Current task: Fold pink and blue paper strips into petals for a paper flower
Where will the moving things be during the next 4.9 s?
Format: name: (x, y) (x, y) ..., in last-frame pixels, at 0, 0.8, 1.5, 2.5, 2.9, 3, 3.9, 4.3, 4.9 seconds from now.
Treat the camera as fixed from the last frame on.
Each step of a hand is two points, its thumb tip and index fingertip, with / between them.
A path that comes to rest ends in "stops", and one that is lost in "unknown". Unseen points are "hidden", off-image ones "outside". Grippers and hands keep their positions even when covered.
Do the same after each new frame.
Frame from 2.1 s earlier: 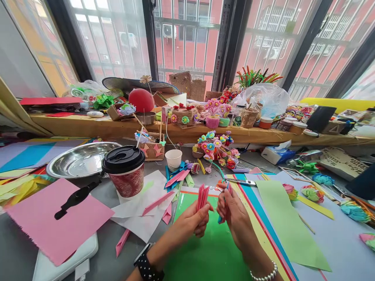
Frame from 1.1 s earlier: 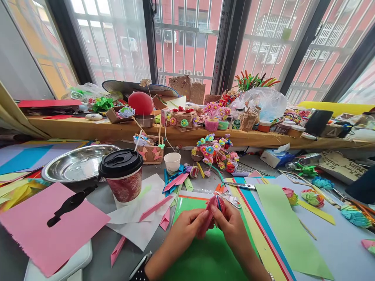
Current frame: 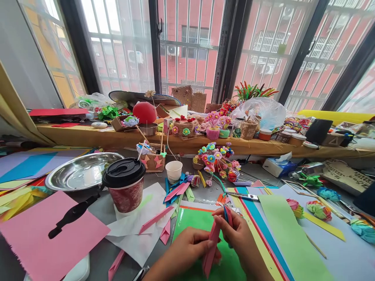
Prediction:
bunch of folded pink and blue paper strips: (227, 215) (226, 217) (222, 221) (224, 219) (222, 226) (222, 227) (218, 234) (214, 228) (210, 232)
folded pink paper petal: (211, 248) (208, 231) (205, 249) (204, 229) (201, 222) (201, 221) (204, 226) (203, 226) hidden
left hand: (218, 239)/(222, 256) (213, 226)/(215, 245) (215, 235)/(208, 257) (211, 222)/(215, 228) (207, 217)/(211, 220) (207, 217)/(211, 221) (209, 222)/(206, 224) (209, 221)/(205, 223) (210, 224)/(210, 226)
right hand: (214, 217)/(213, 219) (214, 216)/(215, 220) (211, 221)/(212, 229) (227, 206)/(214, 201) (224, 209)/(214, 210) (223, 209)/(216, 216) (218, 212)/(210, 220) (219, 211)/(210, 219) (214, 217)/(212, 228)

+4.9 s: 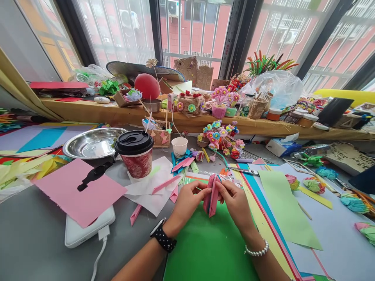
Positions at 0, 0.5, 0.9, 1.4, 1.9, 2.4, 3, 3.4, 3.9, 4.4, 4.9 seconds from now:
bunch of folded pink and blue paper strips: (212, 195) (211, 194) (211, 195) (213, 198) (216, 202) (211, 190) (207, 191) (208, 193) (209, 188) (200, 183) (200, 185)
left hand: (213, 189)/(212, 191) (212, 188)/(211, 191) (215, 194)/(212, 193) (216, 195)/(218, 193) (220, 197)/(223, 199) (206, 195)/(213, 190) (203, 193)/(208, 190) (197, 196)/(209, 188) (201, 191)/(208, 185) (208, 185)/(212, 183) (207, 184)/(213, 185)
right hand: (216, 184)/(214, 192) (216, 184)/(215, 194) (216, 185)/(212, 188) (216, 189)/(213, 188) (216, 186)/(213, 189) (214, 192)/(212, 187) (210, 192)/(208, 189) (211, 194)/(208, 190) (214, 188)/(211, 188) (214, 190)/(207, 183) (213, 191)/(208, 187)

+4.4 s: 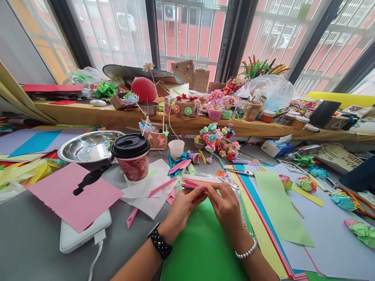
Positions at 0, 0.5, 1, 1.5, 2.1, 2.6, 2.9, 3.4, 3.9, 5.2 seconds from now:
bunch of folded pink and blue paper strips: (196, 185) (196, 187) (185, 190) (180, 194) (177, 194) (168, 184) (157, 175) (178, 182) (191, 191) (112, 145)
left hand: (204, 186)/(208, 185) (204, 186)/(209, 187) (194, 180)/(197, 191) (187, 178)/(185, 197) (180, 176)/(183, 197) (178, 170)/(177, 194) (168, 162)/(165, 184) (185, 182)/(186, 187) (195, 192)/(195, 196) (115, 148)/(112, 150)
right hand: (210, 192)/(203, 185) (209, 193)/(204, 189) (194, 203)/(192, 201) (189, 206)/(187, 205) (191, 205)/(188, 207) (187, 208)/(184, 201) (194, 199)/(190, 197) (188, 171)/(178, 165) unknown

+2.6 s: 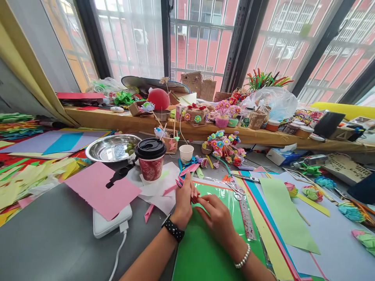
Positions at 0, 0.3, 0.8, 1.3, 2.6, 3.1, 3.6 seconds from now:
bunch of folded pink and blue paper strips: (182, 183) (172, 175) (190, 183) (204, 189) (130, 147) (126, 144) hidden
left hand: (191, 171)/(190, 193) (182, 164)/(179, 183) (196, 183)/(196, 187) (208, 190)/(208, 193) (132, 150)/(129, 151) (128, 152)/(125, 151) (126, 151)/(118, 153)
right hand: (199, 206)/(195, 200) (204, 198)/(200, 197) (197, 173)/(188, 168) unknown

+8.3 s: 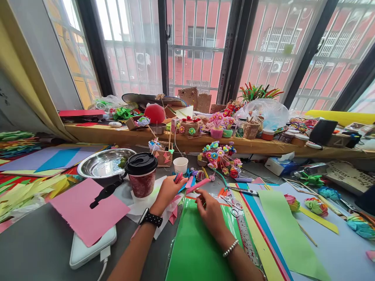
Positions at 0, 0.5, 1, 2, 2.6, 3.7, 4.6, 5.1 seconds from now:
bunch of folded pink and blue paper strips: (178, 179) (176, 183) (174, 181) (193, 187) (190, 188) (197, 195) (194, 193) (191, 191)
folded blue paper petal: hidden (183, 182) (183, 182) (209, 191) (211, 190) (208, 188) (202, 191) (201, 191)
left hand: (184, 178)/(183, 184) (179, 188)/(175, 186) (174, 182)/(172, 186) (198, 190)/(194, 190) (190, 189)/(189, 191) (204, 193)/(205, 191) (199, 191)/(200, 192) (200, 190)/(201, 192)
right hand: (199, 199)/(193, 193) (199, 199)/(194, 193) (197, 199)/(194, 194) (210, 187)/(207, 198) (212, 186)/(205, 194) (209, 187)/(206, 189) (204, 193)/(199, 192) (203, 192)/(199, 194)

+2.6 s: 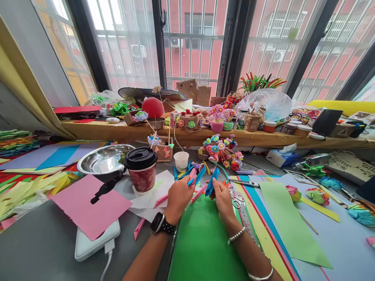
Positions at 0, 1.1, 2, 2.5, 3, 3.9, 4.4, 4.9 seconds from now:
bunch of folded pink and blue paper strips: (191, 182) (199, 188) (196, 186) (192, 185) (196, 187) (197, 188) (193, 184) (194, 186)
folded blue paper petal: (212, 183) (209, 181) (204, 184) (203, 185) (205, 184) (205, 182) (202, 184) (202, 185)
left hand: (192, 183)/(191, 185) (206, 186)/(206, 184) (200, 184)/(202, 185) (201, 183)/(203, 185) (202, 186)/(202, 193) (200, 187)/(201, 194) (201, 184)/(201, 186) (199, 184)/(198, 192)
right hand: (213, 179)/(207, 187) (211, 180)/(208, 182) (206, 186)/(201, 185) stops

